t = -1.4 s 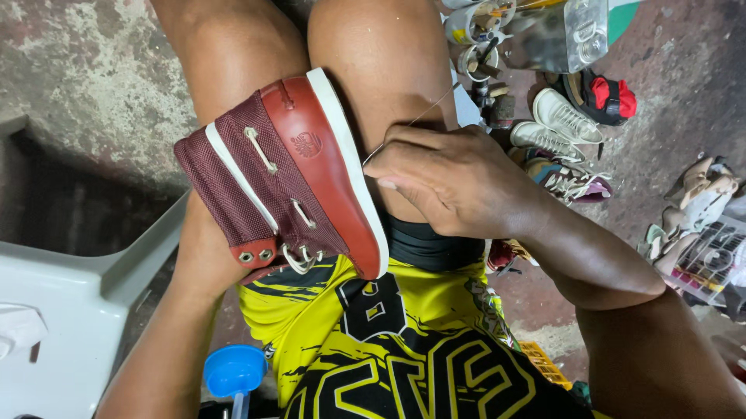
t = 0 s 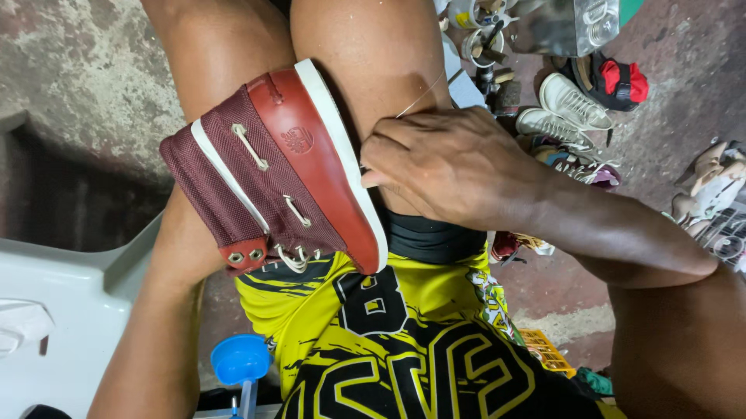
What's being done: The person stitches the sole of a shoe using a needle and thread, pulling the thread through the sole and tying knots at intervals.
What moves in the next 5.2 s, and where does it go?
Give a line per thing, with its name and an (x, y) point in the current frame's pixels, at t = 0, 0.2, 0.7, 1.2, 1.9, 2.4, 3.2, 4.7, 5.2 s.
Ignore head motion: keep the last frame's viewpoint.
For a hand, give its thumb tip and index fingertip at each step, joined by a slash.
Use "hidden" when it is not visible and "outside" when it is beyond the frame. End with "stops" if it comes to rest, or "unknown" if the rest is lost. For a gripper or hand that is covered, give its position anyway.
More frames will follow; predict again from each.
maroon and red high-top shoe: (283, 175) (282, 172) (282, 169) (286, 170) (286, 170) (286, 170) (286, 170) (292, 180) (292, 194)
wooden-handled stitching awl: hidden (371, 166) (394, 156) (415, 148) (423, 145) (433, 170) (388, 157) (406, 165) (394, 177)
white thread: (403, 112) (370, 160) (382, 140) (380, 138) (381, 152) (392, 145) hidden (378, 147) (374, 161)
left hand: (278, 201)/(265, 143) (278, 203)/(260, 145) (265, 190)/(246, 147) (391, 198)/(372, 178) (349, 164)/(347, 140) (363, 151)/(357, 150) (393, 205)/(361, 74) (263, 221)/(259, 209) (236, 216)/(224, 228)
right hand: (370, 185)/(387, 163) (368, 185)/(402, 158) (417, 133)/(466, 124) (418, 152)/(478, 147) (393, 187)/(388, 133) (434, 180)/(447, 167) (374, 167)/(386, 157) (360, 206)/(370, 123) (343, 216)/(351, 145)

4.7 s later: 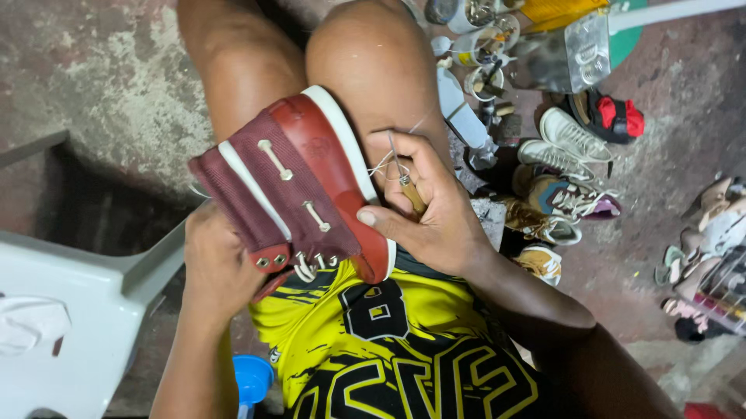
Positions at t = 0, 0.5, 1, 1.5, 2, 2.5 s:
maroon and red high-top shoe: (301, 192) (301, 206) (300, 200) (299, 189) (294, 197) (290, 208)
wooden-handled stitching awl: (404, 182) (394, 192) (389, 182) (387, 184) (395, 169) hidden
white thread: (380, 165) (376, 178) (181, 201) (377, 167) (379, 176) (419, 78)
left hand: (272, 229)/(270, 218) (248, 224)/(236, 235) (129, 222)/(121, 241) (295, 234)/(295, 205) (252, 200)/(253, 161) (286, 244)/(261, 199)
right hand: (362, 218)/(373, 143) (346, 227)/(356, 163) (345, 221)/(355, 154) (361, 217)/(372, 138) (382, 206)/(385, 156) (407, 127)/(400, 156)

